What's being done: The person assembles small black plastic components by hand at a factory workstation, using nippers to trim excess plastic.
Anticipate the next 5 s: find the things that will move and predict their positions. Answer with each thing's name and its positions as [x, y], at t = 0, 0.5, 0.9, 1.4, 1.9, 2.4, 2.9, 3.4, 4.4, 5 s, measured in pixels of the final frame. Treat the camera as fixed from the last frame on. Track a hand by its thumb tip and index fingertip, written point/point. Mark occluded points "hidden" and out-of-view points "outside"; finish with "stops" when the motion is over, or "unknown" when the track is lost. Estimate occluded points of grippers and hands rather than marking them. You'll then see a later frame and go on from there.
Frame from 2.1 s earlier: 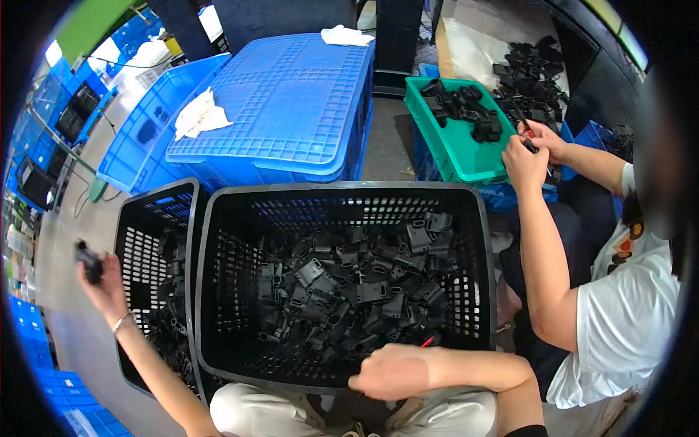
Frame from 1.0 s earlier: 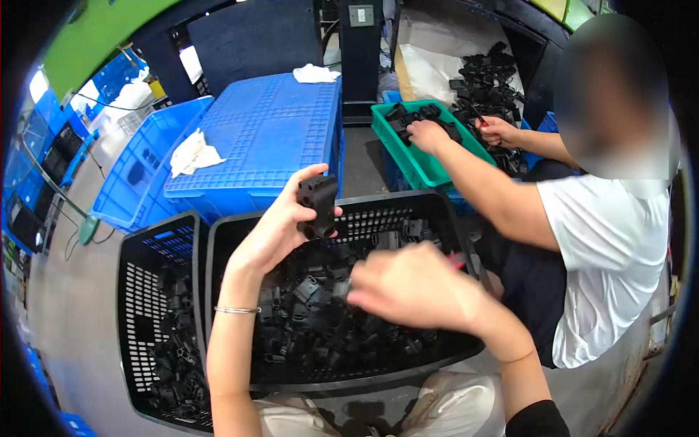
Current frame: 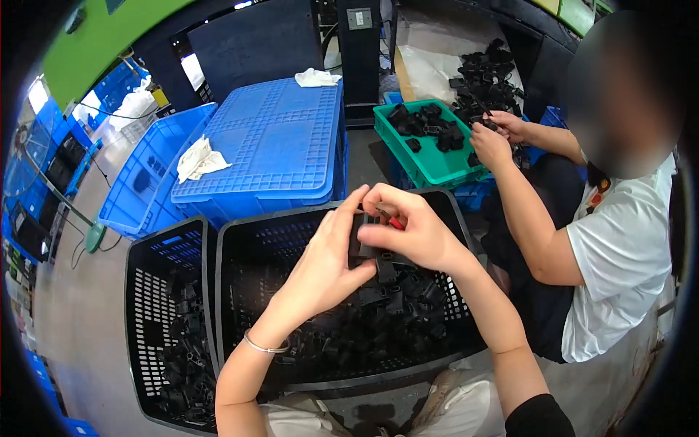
red-handled trimming knife: [395, 222] [394, 216] [374, 235] [368, 240] [419, 213] [377, 226] [366, 245] [363, 246] [399, 230] [380, 253]
black plastic component: [363, 236] [344, 219] [346, 234] [349, 244] [359, 259] hidden hidden hidden hidden hidden
black plastic component: hidden hidden hidden hidden hidden hidden hidden [176, 333] [366, 245] [355, 252]
left hand: [366, 259]/[364, 188] [375, 234]/[347, 190] [355, 241]/[349, 211] [354, 240]/[351, 219] [359, 260]/[365, 235] [355, 293]/[344, 262] [186, 358]/[178, 356] [180, 339]/[166, 331] [376, 262]/[369, 217] [378, 255]/[362, 223]
right hand: [359, 237]/[367, 220] [364, 220]/[360, 210] [373, 241]/[376, 228] [369, 249]/[375, 238] [397, 217]/[403, 200] [364, 229]/[371, 226] [357, 253]/[360, 249] [351, 251]/[356, 248] [397, 237]/[401, 222] [380, 263]/[381, 243]

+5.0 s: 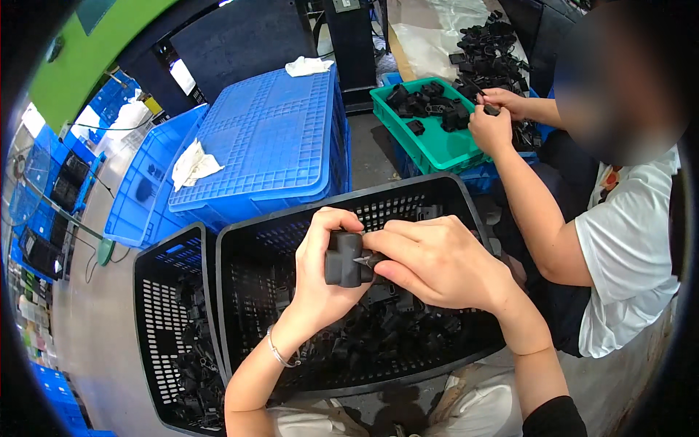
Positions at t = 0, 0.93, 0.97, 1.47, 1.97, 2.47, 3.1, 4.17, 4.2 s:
red-handled trimming knife: [374, 261] [371, 263] [371, 264] [372, 269] [372, 276] [367, 280] [369, 257] [400, 263] [401, 264]
black plastic component: [347, 259] [343, 266] [343, 266] [346, 271] [344, 281] [341, 281] [347, 286] [353, 286] [354, 287]
left hand: [376, 259]/[352, 226] [363, 255]/[349, 235] [362, 255]/[349, 235] [364, 260]/[352, 240] [365, 262]/[346, 249] [358, 269]/[347, 249] [361, 275]/[345, 256] [370, 287]/[355, 258] [369, 288]/[356, 259]
right hand: [374, 273]/[375, 249] [370, 274]/[379, 262] [370, 274]/[378, 262] [373, 280]/[379, 267] [366, 287]/[384, 278] [363, 297]/[382, 287] [344, 271]/[363, 273] [366, 274]/[373, 264] [368, 273]/[373, 264]

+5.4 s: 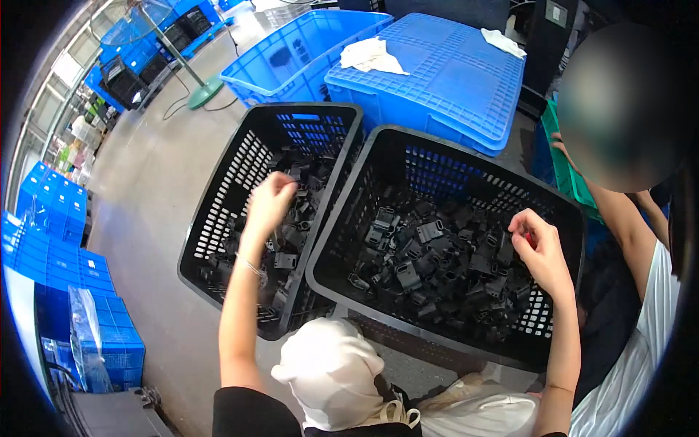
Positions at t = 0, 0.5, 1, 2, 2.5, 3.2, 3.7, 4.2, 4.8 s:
red-handled trimming knife: [528, 235] [507, 233] [530, 227] [489, 266] [483, 270] [473, 270] [477, 268] [476, 265] [466, 333]
black plastic component: hidden hidden [482, 218] [469, 251] [465, 251] [455, 249] [455, 245] [456, 251] hidden
left hand: [297, 195]/[293, 189] [266, 241]/[262, 233] [463, 232]/[473, 194] [475, 265]/[479, 232] [471, 263]/[475, 230] [460, 254]/[466, 225] [459, 249]/[466, 219] [461, 252]/[468, 224] [423, 266]/[419, 232]
right hand: [511, 240]/[512, 232] [492, 236]/[490, 228] [504, 225]/[503, 202] [487, 278]/[500, 266] [483, 282]/[496, 273] [470, 281]/[479, 263] [473, 280]/[482, 258] [473, 274]/[480, 263] [450, 345]/[456, 329]

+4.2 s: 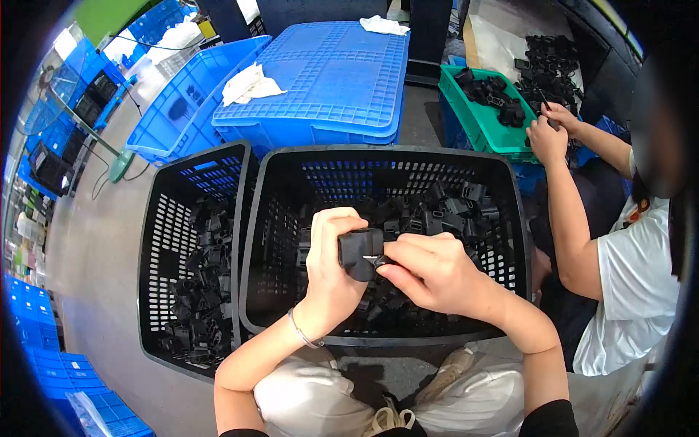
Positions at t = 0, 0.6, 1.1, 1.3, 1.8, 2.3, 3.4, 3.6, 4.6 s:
red-handled trimming knife: [382, 261] [406, 327] [391, 313] [398, 280] [451, 229] [414, 238] [403, 265] stops
black plastic component: hidden hidden hidden [205, 262] [408, 251] [385, 254] [381, 269] stops
left hand: [370, 251]/[360, 223] [352, 272]/[340, 240] [236, 319]/[232, 295] [215, 274]/[200, 262] [412, 274]/[400, 219] [407, 263]/[390, 227] [405, 263]/[383, 239] [405, 263]/[383, 237] [395, 266]/[385, 236]
right hand: [381, 270]/[386, 257] [394, 343]/[395, 325] [386, 328]/[389, 310] [384, 298]/[389, 280] [415, 239]/[406, 221] [421, 251]/[421, 231] [405, 278]/[406, 258] stops

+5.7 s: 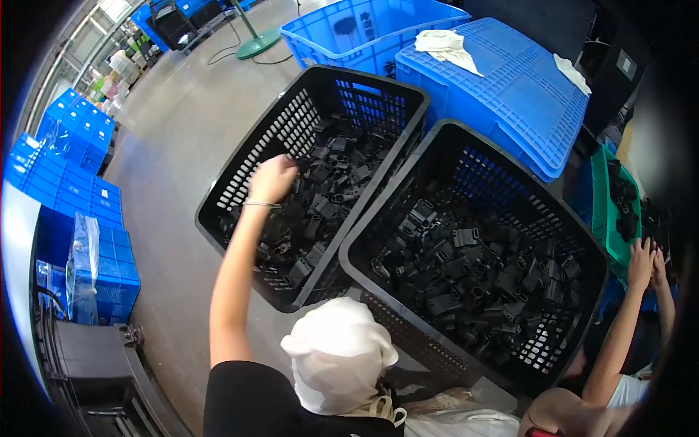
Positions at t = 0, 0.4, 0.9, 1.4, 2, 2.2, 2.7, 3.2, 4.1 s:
red-handled trimming knife: [600, 433] [529, 435] [552, 369] [562, 283] [527, 293] [522, 296] [529, 288] [518, 297] hidden
black plastic component: hidden hidden [429, 155] [529, 269] [508, 273] [508, 274] [509, 278] [506, 272] hidden
left hand: [292, 170]/[290, 165] [261, 207]/[243, 202] [432, 186]/[431, 132] [524, 291]/[532, 246] [507, 288]/[525, 259] [510, 288]/[527, 256] [516, 279]/[527, 257] [507, 272]/[526, 251] [306, 164]/[295, 167]
right hand: [652, 225]/[648, 220] [657, 209]/[647, 209] [664, 295]/[636, 297] [555, 283]/[558, 268] [525, 305]/[533, 296] [520, 307]/[530, 298] [527, 297]/[537, 286] [516, 307]/[528, 294] [548, 256]/[537, 258]

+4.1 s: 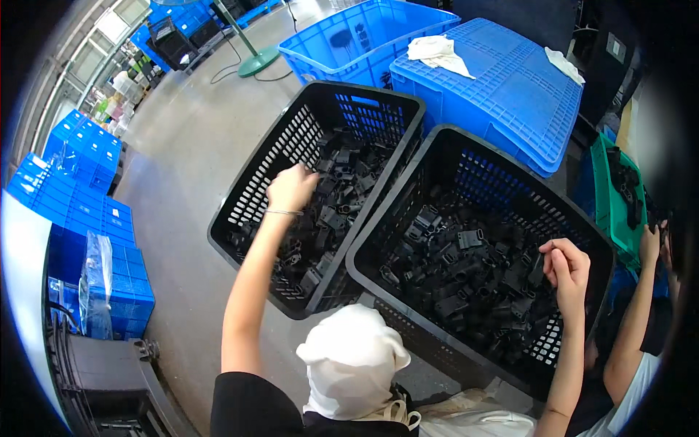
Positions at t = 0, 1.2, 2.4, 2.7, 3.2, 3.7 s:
red-handled trimming knife: hidden hidden [561, 278] [560, 285] [576, 267] [568, 264]
black plastic component: hidden [580, 271] [538, 272] [538, 276] [549, 266] [545, 258]
left hand: [315, 176]/[305, 179] [559, 313]/[573, 257] [545, 271]/[555, 254] [542, 275]/[559, 255] [556, 303]/[553, 261] [552, 289]/[552, 239]
right hand: [552, 250]/[542, 253] [584, 272]/[586, 238] [559, 287]/[567, 275] [557, 291]/[566, 276] [574, 276]/[578, 257] [561, 280]/[578, 252]

